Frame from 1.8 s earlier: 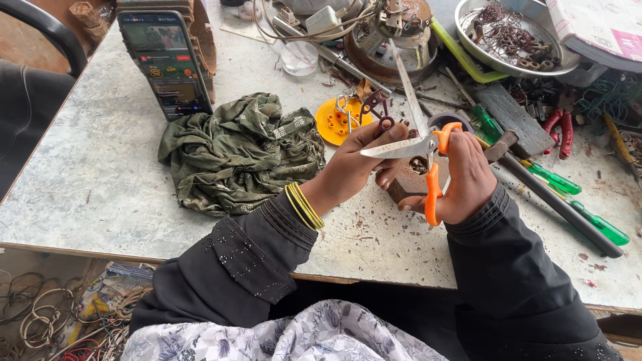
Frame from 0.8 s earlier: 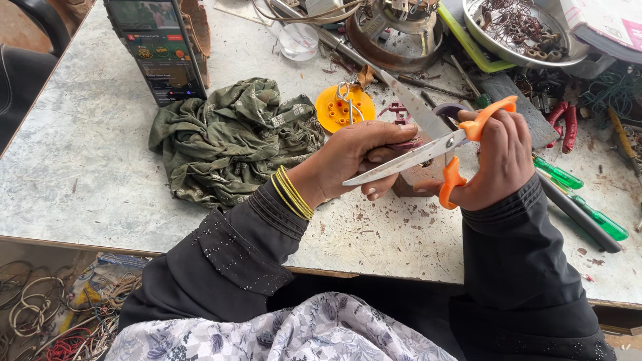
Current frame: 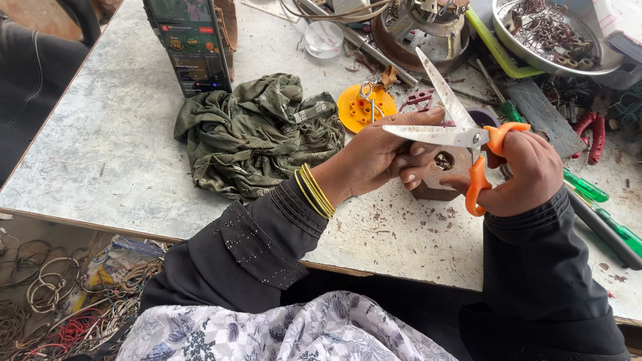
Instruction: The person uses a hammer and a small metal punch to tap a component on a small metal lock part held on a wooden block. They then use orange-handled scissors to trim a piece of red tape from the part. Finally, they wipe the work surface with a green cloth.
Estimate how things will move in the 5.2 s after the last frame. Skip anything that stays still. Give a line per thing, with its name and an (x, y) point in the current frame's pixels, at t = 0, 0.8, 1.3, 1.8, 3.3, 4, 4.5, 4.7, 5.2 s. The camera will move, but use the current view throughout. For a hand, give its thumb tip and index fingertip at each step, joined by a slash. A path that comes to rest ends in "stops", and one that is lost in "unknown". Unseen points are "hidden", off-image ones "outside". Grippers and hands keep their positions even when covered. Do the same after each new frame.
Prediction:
orange-handled scissors: (473, 138) (468, 147) (462, 137) (438, 130) (466, 130) (465, 134) (468, 133) (467, 130) (472, 120)
small maroon perforated part: (421, 106) (430, 129) hidden hidden (398, 107) (402, 98) (404, 96) (415, 107) (442, 136)
left hand: (428, 110)/(422, 146) (432, 130)/(445, 155) (422, 99)/(404, 132) (418, 121)/(416, 149) (426, 123)/(434, 118) (425, 111)/(434, 108) (427, 113)/(440, 116) (432, 127)/(445, 126) (462, 160)/(474, 166)
right hand: (448, 179)/(503, 166) (454, 168)/(501, 151) (448, 167)/(479, 157) (446, 170)/(473, 161) (436, 162)/(487, 163) (440, 185)/(462, 169) (447, 201)/(461, 152) (429, 195)/(481, 140) (466, 151)/(484, 159)

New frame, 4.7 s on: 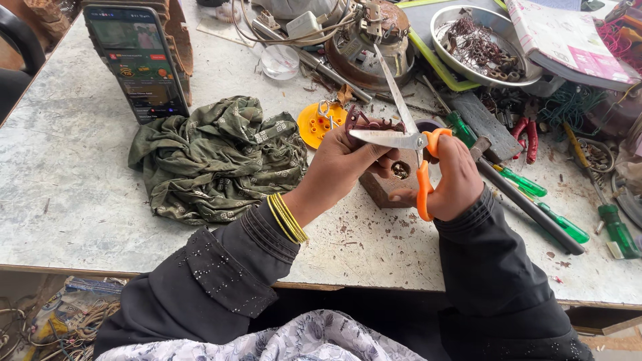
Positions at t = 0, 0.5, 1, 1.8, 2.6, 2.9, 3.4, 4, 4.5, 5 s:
orange-handled scissors: (417, 141) (422, 132) (426, 148) (413, 143) (467, 117) (448, 135) (442, 131) stops
small maroon perforated part: (367, 124) (394, 149) (368, 121) (352, 128) (358, 137) (344, 125) (374, 149) (388, 173) (362, 154) (391, 157)
left hand: (384, 141)/(396, 140) (414, 170)/(426, 174) (375, 133)/(381, 136) (373, 139)/(388, 139) (368, 153)/(377, 148) (356, 135)/(362, 138) (371, 164)/(373, 147) (379, 180)/(387, 164) (350, 157)/(352, 151) (383, 159)/(384, 153)
right hand: (390, 204)/(431, 149) (420, 160)/(436, 166) (402, 216)/(446, 140) (389, 188)/(436, 170) (464, 158)/(486, 153) (451, 158)/(469, 152) (405, 191)/(418, 165) (400, 188)/(408, 172) (384, 174)/(394, 161) (391, 169)/(401, 154)

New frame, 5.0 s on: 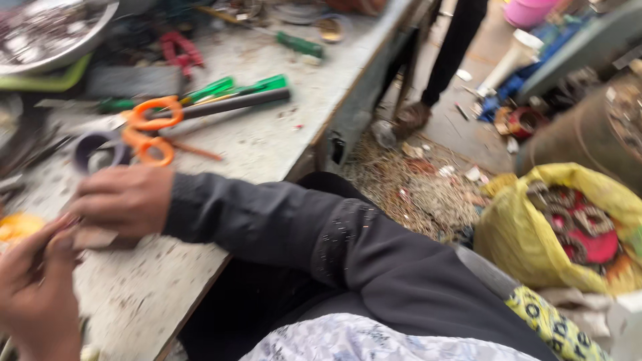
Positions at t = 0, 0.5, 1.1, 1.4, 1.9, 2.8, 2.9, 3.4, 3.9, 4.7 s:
orange-handled scissors: (122, 122) (122, 122) (122, 122) (122, 122) (122, 122) (129, 127) (130, 123) (154, 103) (167, 184) (152, 191)
small maroon perforated part: (70, 222) (45, 231) (15, 225) (10, 232) outside outside outside outside outside (6, 267)
left hand: (65, 233)/(65, 223) (47, 241)/(40, 225) (39, 246)/(35, 234) (24, 252)/outside outside outside outside outside outside/(3, 258) (23, 280)/(37, 247)
right hand: (88, 227)/(66, 212) (81, 241)/(60, 226) (89, 238)/(73, 231) (88, 234)/(75, 227) (122, 194)/(120, 184) (166, 161)/(142, 136) (169, 161)/(144, 133) (182, 143)/(182, 118) (189, 248)/(161, 192) (172, 278)/(140, 205)

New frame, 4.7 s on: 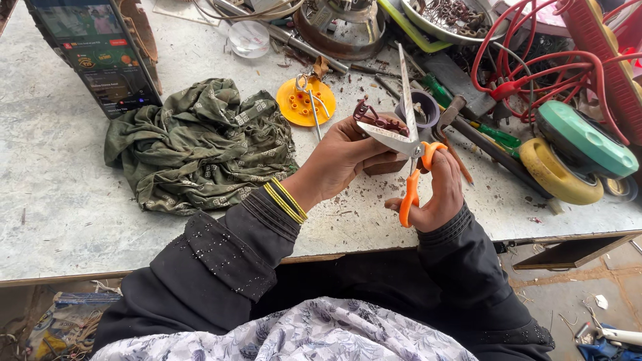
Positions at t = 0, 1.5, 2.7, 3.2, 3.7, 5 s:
orange-handled scissors: (416, 149) (438, 164) (428, 171) (433, 166) (423, 171) (421, 167)
small maroon perforated part: (379, 120) (389, 137) (387, 136) (389, 128) (386, 138) (383, 128)
left hand: (383, 136)/(395, 125) (390, 146)/(400, 144) (386, 156)/(393, 149) (386, 145)/(395, 146) (385, 156)/(389, 158) (382, 143)/(392, 140)
right hand: (383, 208)/(427, 154) (407, 194)/(462, 157) (413, 189)/(457, 175) (405, 198)/(454, 167) (403, 193)/(452, 165) (404, 197)/(439, 187)

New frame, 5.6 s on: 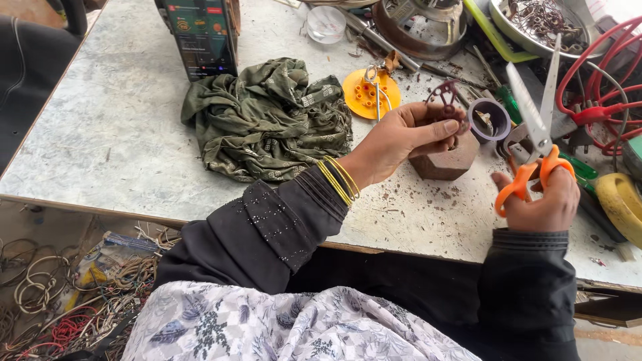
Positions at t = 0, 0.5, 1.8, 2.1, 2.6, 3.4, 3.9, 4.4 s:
orange-handled scissors: (542, 145) (530, 170) (550, 185) stops
small maroon perforated part: (447, 104) (445, 104) (459, 150) (460, 161) (463, 164) (471, 162) (443, 162) (439, 151)
left hand: (448, 128)/(459, 121) (449, 121)/(452, 114) (469, 174)/(464, 156) (465, 179)/(459, 160) (464, 183)/(466, 173) (484, 186)/(486, 142) (464, 151)/(457, 141) (451, 145)/(445, 131)
right hand: (489, 184)/(535, 176) (528, 215)/(554, 199) (490, 187)/(485, 184) (480, 184)/(480, 177) (485, 188)/(472, 181) (489, 188)/(491, 179) (502, 185)/(507, 166) (488, 189)/(497, 178)

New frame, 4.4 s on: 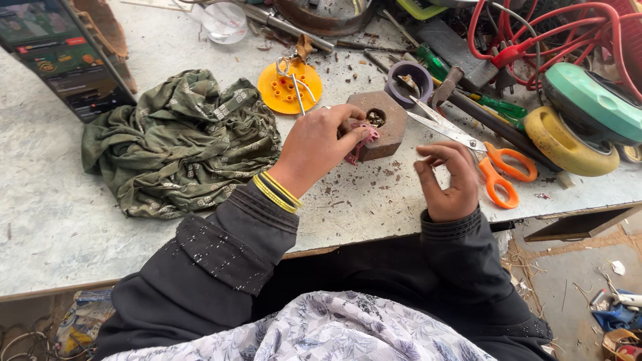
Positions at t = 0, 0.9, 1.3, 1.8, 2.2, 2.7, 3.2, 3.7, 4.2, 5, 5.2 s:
small maroon perforated part: (361, 138) (352, 134) (352, 134) (352, 134) (352, 134) hidden hidden hidden hidden (355, 118) (343, 118)
dark-handled hammer: (492, 122) (492, 122) (486, 111) (493, 95) (528, 99) (479, 146) (478, 147) (592, 55) (495, 74) (470, 125) (475, 126)
thin metal punch: (299, 96) (299, 96) (298, 116) (298, 98) (331, 71) (377, 106) (384, 105) (381, 97) (381, 101) (359, 90) (342, 75)
left hand: (369, 131)/(361, 117) (282, 81)/(277, 76) (306, 106)/(280, 96) (289, 108)/(287, 90) (334, 75)/(339, 69) (374, 115)/(381, 100) (378, 116)/(383, 105) (372, 117)/(379, 110) (375, 119)/(380, 106) (359, 99)/(369, 97) (345, 87)/(357, 82)
right hand: (418, 163)/(423, 150) (470, 148)/(466, 140) (485, 129)/(488, 111) (472, 107)/(481, 88) (518, 113)/(530, 79) (482, 162)/(488, 129) (479, 161)/(482, 127) (521, 91)/(539, 25) (528, 104)/(514, 99) (470, 134)/(456, 104) (474, 135)/(457, 105)

